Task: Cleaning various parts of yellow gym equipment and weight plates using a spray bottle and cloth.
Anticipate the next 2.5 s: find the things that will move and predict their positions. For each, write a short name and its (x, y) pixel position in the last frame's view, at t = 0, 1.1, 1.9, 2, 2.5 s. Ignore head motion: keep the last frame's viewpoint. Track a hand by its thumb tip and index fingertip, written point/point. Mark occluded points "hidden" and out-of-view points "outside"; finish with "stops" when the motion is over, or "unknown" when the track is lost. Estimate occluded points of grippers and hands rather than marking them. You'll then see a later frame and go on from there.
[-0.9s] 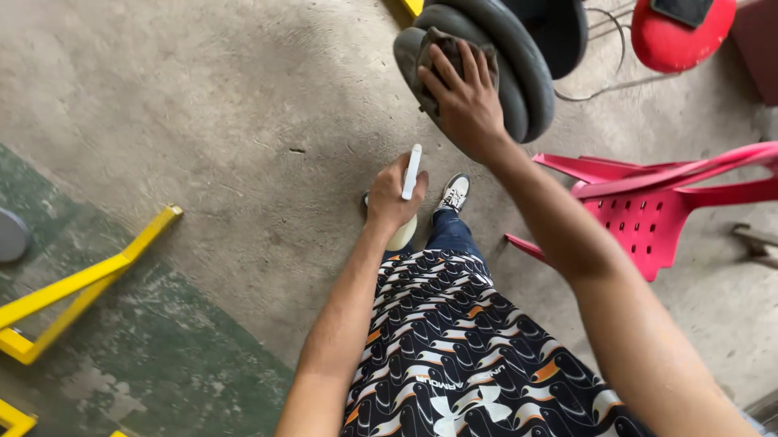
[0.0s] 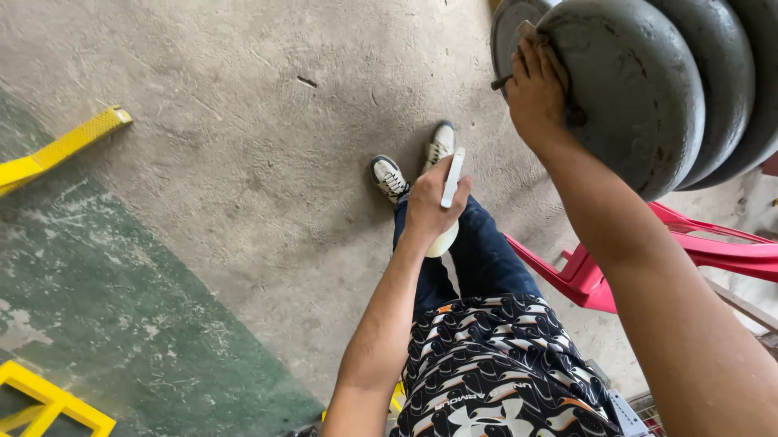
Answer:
white spray bottle: (447, 206) (474, 25) outside (429, 4) (434, 15)
gray-brown cleaning cloth: (545, 67) (490, 61) (536, 13) (524, 19) (564, 29)
left hand: (467, 178)/(460, 164) (498, 14)/(491, 17) outside outside (445, 9)/outside
right hand: (514, 91)/(517, 74) (467, 58)/(481, 47) (503, 21)/outside (493, 29)/(504, 7) (531, 37)/(527, 16)

